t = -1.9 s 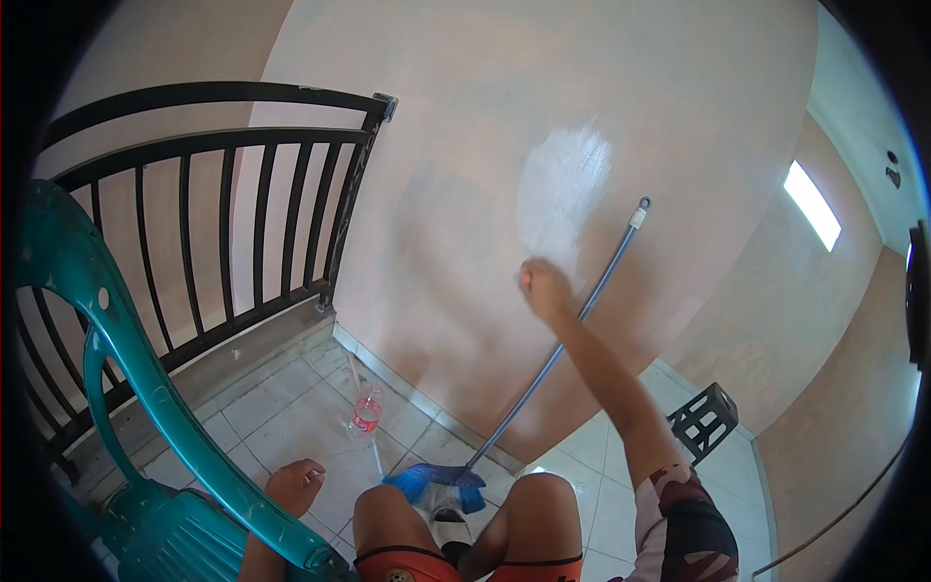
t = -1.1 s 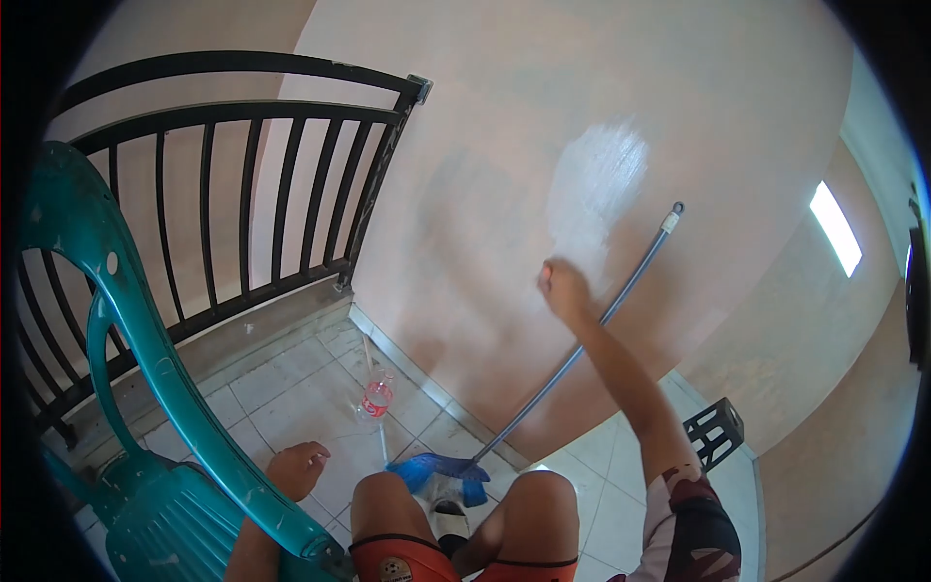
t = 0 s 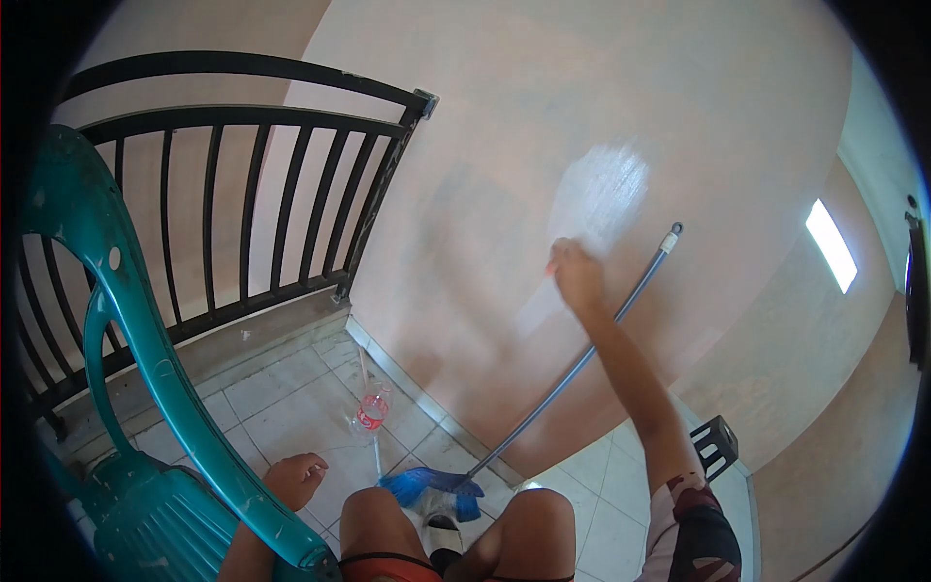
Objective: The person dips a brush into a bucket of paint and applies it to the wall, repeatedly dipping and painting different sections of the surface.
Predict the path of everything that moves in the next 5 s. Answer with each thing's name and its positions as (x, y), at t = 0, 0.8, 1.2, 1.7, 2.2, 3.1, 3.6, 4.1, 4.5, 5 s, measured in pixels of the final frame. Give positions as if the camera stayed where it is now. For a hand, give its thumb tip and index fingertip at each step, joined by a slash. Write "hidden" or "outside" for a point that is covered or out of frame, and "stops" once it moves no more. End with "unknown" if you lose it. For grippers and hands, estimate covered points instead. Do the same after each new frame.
paintbrush with orange-tipped handle: (557, 256) (538, 250) (505, 265) (488, 300) (525, 201) (468, 291) (519, 215) (557, 421) (589, 543) (539, 532)
left hand: (322, 474)/(324, 470) (325, 477)/(323, 471) (324, 478)/(322, 471) (324, 478)/(321, 471) (324, 479)/(321, 473) (324, 480)/(321, 473) (324, 479)/(321, 472) (324, 478)/(324, 469) (318, 475)/(319, 471) (307, 470)/(306, 463)
right hand: (556, 265)/(555, 258) (538, 258)/(538, 250) (505, 263)/(512, 267) (489, 295)/(490, 292) (522, 210)/(524, 209) (472, 285)/(474, 281) (521, 221)/(522, 217) (552, 420)/(553, 423) (592, 536)/(591, 546) (540, 533)/(536, 535)

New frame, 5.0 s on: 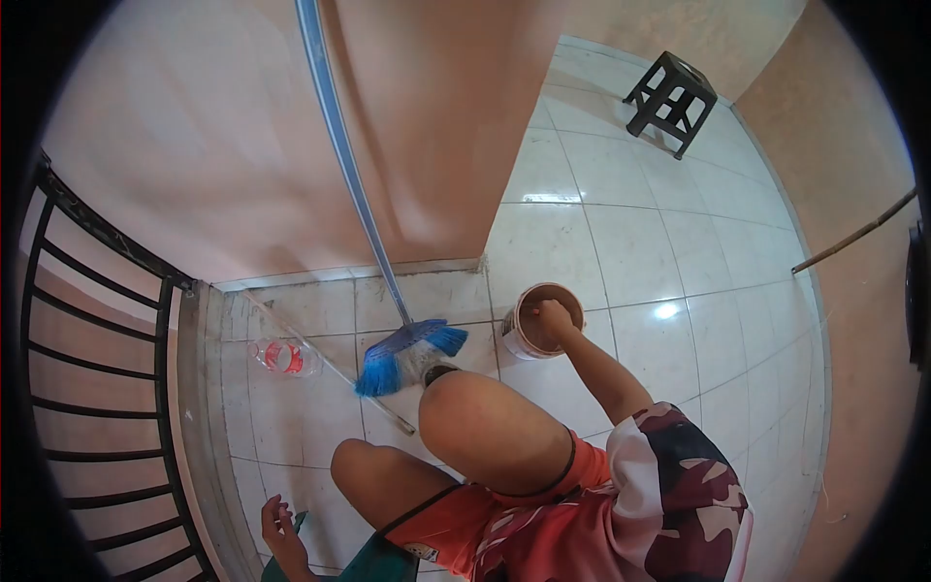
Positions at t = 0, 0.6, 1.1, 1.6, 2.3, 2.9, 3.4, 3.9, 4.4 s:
paintbrush with orange-tipped handle: (537, 310) (562, 303) (352, 226) (251, 276) (109, 188) (84, 154) (133, 180) (151, 217) (84, 152)
left hand: (280, 510)/(277, 499) (276, 508)/(274, 498) (281, 511)/(275, 501) (285, 512)/(280, 503) (294, 513)/(285, 503) stops
right hand: (538, 311)/(537, 314) (557, 292)/(566, 301) (396, 199)/(365, 201) (245, 271)/(243, 264) (103, 183)/(111, 184) (89, 164)/(77, 166) (131, 186)/(132, 181) (150, 209)/(142, 211) (89, 156)/(81, 153)

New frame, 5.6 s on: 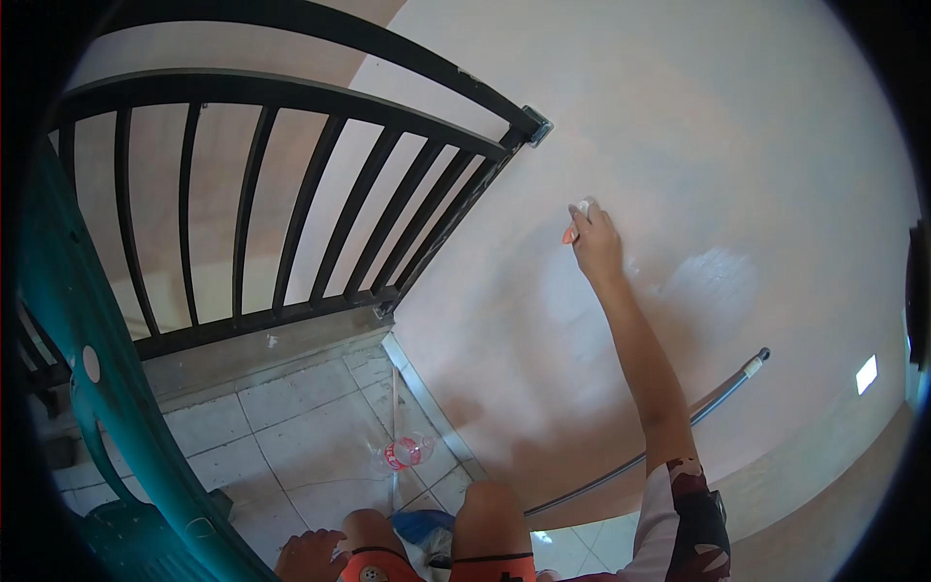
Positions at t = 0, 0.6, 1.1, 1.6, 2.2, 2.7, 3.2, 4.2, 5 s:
paintbrush with orange-tipped handle: (579, 218) (567, 214) (556, 228) (525, 256) (459, 375) (617, 550) outside outside outside
right hand: (572, 230)/(571, 215) (561, 224)/(561, 217) (551, 233)/(548, 227) (520, 256)/(515, 255) (457, 379)/(449, 375) (629, 547)/(616, 544) outside (536, 581)/outside outside

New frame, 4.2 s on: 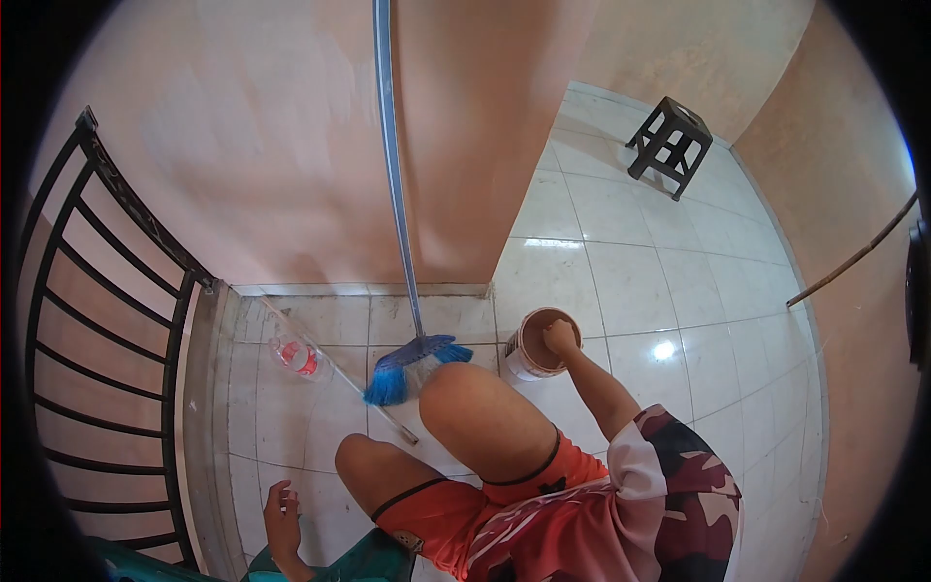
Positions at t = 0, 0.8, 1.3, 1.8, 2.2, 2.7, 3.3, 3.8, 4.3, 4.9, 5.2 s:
paintbrush with orange-tipped handle: (548, 335) (603, 328) (601, 343) (597, 340) (676, 135) (213, 271) (184, 249) (116, 172) (182, 219) (201, 245) (143, 177)
left hand: (292, 496)/(289, 484) (298, 495)/(295, 482) (300, 495)/(296, 481) (307, 496)/(300, 485) (305, 499)/(297, 489) (307, 502)/(296, 489) stops
right hand: (543, 329)/(549, 333) (623, 324)/(609, 328) (622, 345)/(608, 348) (621, 331)/(608, 340) (706, 139)/(679, 129) (207, 247)/(206, 252) (182, 254)/(184, 244) (117, 186)/(124, 177) (181, 224)/(188, 218) (199, 245)/(203, 241) (145, 190)/(150, 183)

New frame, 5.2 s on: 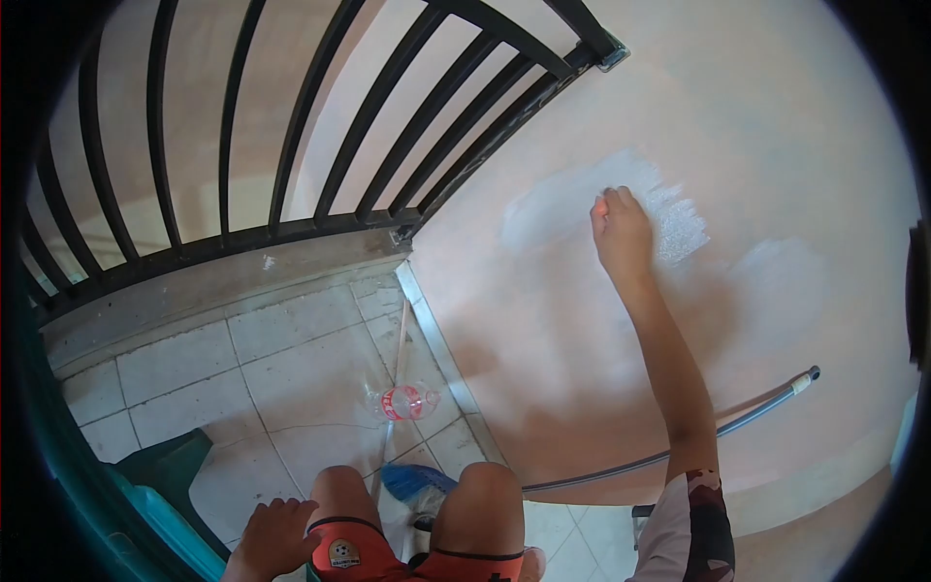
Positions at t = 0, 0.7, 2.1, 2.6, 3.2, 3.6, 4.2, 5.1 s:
paintbrush with orange-tipped handle: (602, 204) (608, 229) (517, 556) (564, 562) (645, 562) (690, 493) (555, 324) (499, 297)
left hand: (325, 541)/(315, 512) (322, 537)/(312, 509) (284, 495)/(280, 475) (305, 516)/(301, 492) (321, 524)/(309, 499) (323, 524)/(312, 497) (321, 536)/(310, 508) (314, 534)/(299, 511)
right hand: (588, 210)/(593, 212) (598, 234)/(602, 233) (517, 555)/(516, 557) (502, 557)/(501, 560) (659, 569)/(652, 560) (698, 497)/(695, 483) (542, 327)/(547, 310) (505, 295)/(505, 282)

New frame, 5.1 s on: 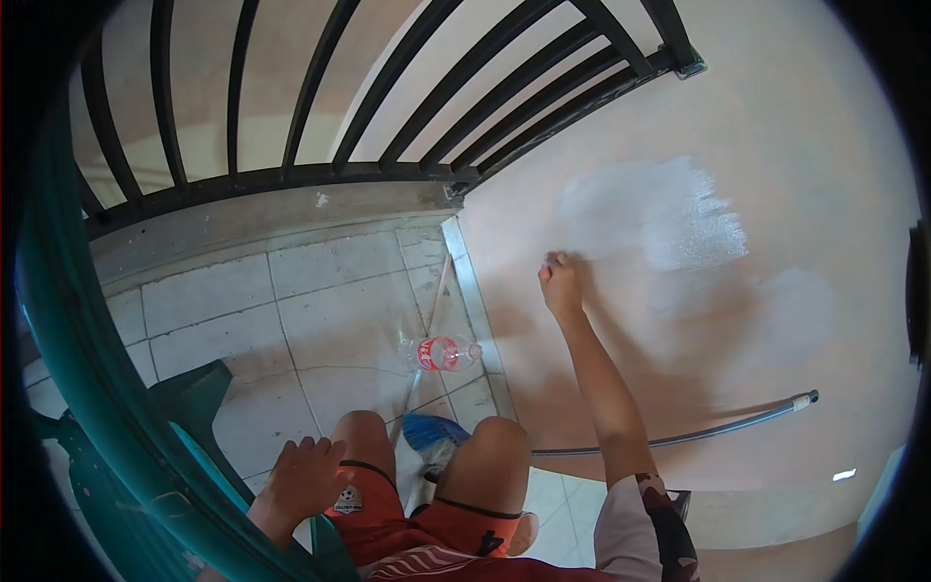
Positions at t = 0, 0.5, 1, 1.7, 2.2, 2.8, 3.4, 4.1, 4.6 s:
paintbrush with orange-tipped handle: (548, 266) (575, 276) (623, 282) (562, 305) (676, 398) (516, 546) (618, 509) (821, 342) (836, 207)
left hand: (348, 478)/(335, 453) (348, 479)/(340, 450) (352, 477)/(344, 448) (348, 476)/(340, 447) (345, 470)/(339, 442) (334, 461)/(322, 433) (353, 477)/(346, 449) (439, 473)/(437, 448) (506, 455)/(503, 425)
right hand: (555, 265)/(557, 253) (582, 273)/(583, 261) (621, 280)/(627, 269) (572, 301)/(572, 296) (670, 398)/(678, 386) (522, 540)/(519, 548) (517, 515)/(519, 511) (815, 348)/(816, 335) (840, 207)/(839, 197)

